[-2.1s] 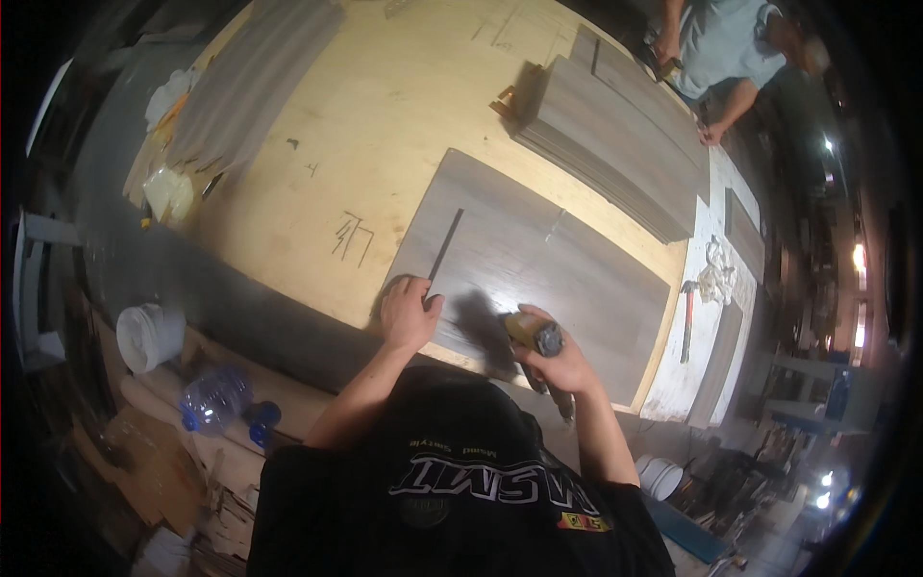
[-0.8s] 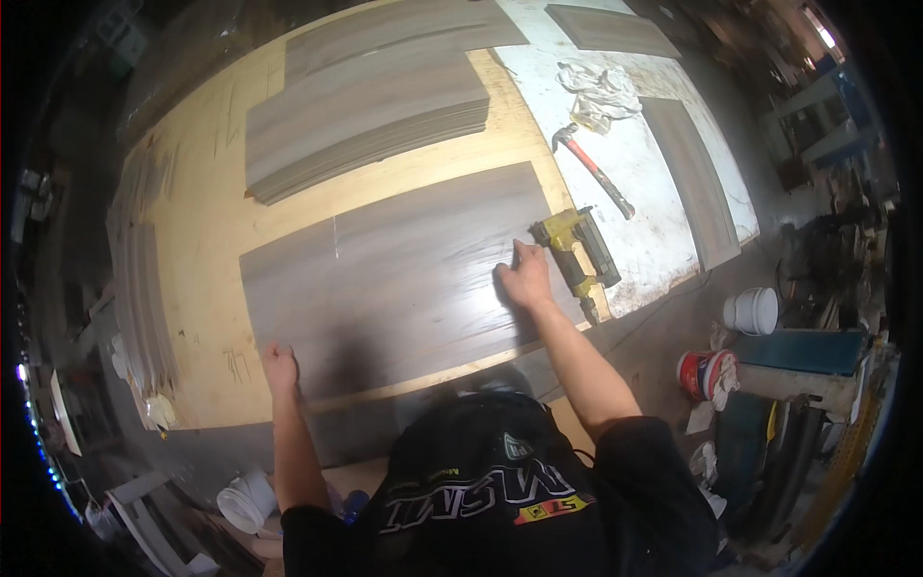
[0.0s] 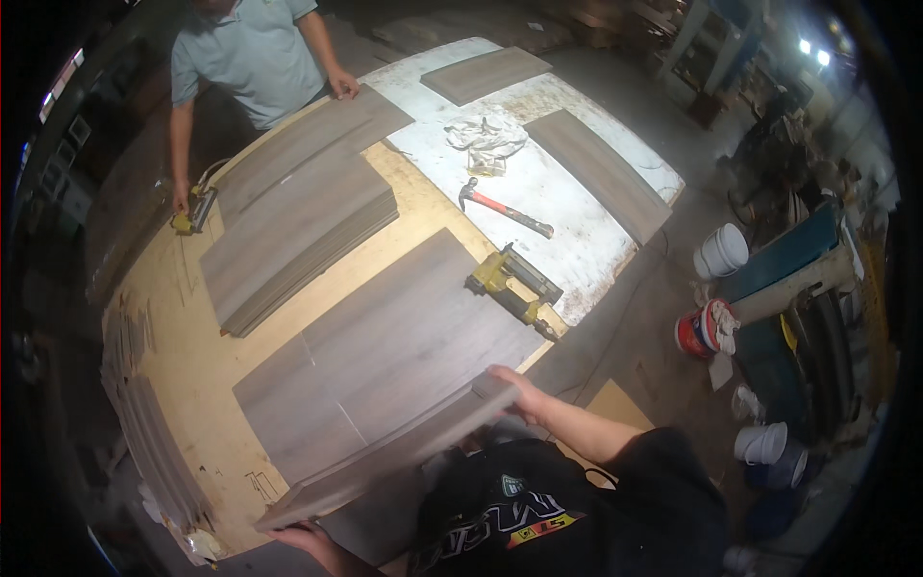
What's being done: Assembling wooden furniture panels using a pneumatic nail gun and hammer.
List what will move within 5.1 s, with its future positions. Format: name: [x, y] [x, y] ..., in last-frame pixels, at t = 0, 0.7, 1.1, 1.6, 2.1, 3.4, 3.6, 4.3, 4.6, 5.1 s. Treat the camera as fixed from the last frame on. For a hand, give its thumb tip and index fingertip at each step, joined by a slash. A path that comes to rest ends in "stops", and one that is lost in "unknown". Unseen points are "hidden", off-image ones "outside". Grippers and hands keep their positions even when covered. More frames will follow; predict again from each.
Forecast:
framed grey wood door panel: [392, 453] [424, 391] [586, 254] [617, 183] [599, 176] [591, 173] [595, 166] stops
left hand: [257, 525]/[263, 505] [309, 440]/[302, 415] [557, 286]/[558, 291] [567, 288]/[567, 292] [522, 297]/[521, 298] [476, 360]/[478, 356] [448, 376]/[450, 371] unknown
right hand: [490, 369]/[478, 378] [552, 378]/[525, 376] [671, 332]/[652, 315] [683, 225]/[672, 217] [666, 215]/[664, 216] [635, 240]/[654, 235] [590, 270]/[604, 249] [416, 361]/[400, 339] [393, 385]/[378, 361] [394, 378]/[386, 353]

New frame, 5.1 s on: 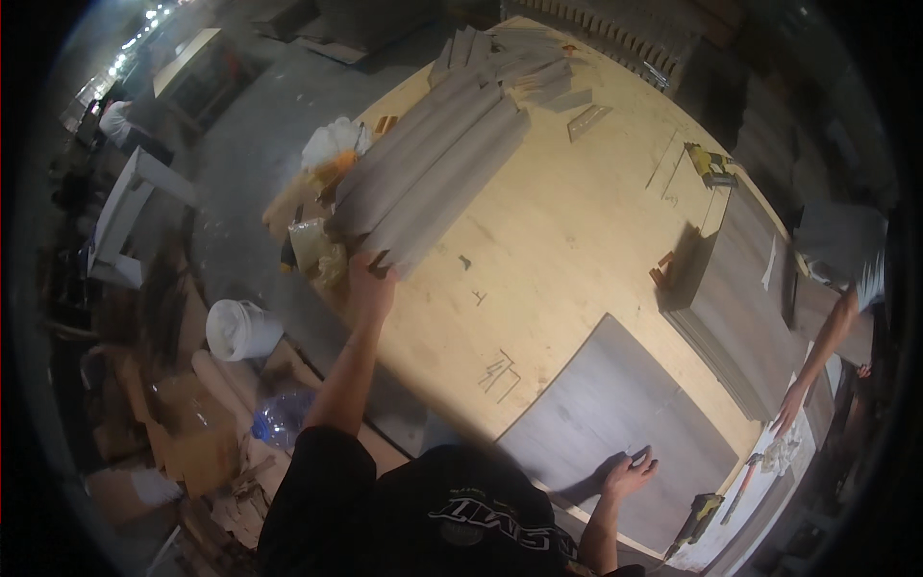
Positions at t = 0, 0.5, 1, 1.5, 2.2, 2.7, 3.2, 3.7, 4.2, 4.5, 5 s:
bunch of mitred wood strips: [450, 188] [465, 183] [472, 238] [532, 292] [571, 273] [569, 282] [570, 277] [591, 248] stops
single mitred wood strip: hidden hidden [479, 201] [479, 201] [479, 201] [479, 201] [479, 201] [479, 201] [501, 210] [562, 203] [562, 211]
left hand: [394, 271]/[370, 258] [422, 266]/[405, 234] [440, 349]/[432, 320] [475, 392]/[485, 392] [507, 317]/[496, 316] [509, 319]/[496, 301] [523, 343]/[529, 304] [531, 268]/[530, 234] [478, 240]/[480, 218] [534, 235]/[539, 209] [554, 222]/[559, 204]
right hand: [629, 461]/[651, 450] [634, 455]/[653, 454] [543, 373]/[545, 362] [495, 344]/[498, 338] [565, 319]/[585, 315] [579, 326]/[593, 321] [559, 338]/[584, 322] [591, 312]/[616, 300] [564, 371]/[587, 359] stops

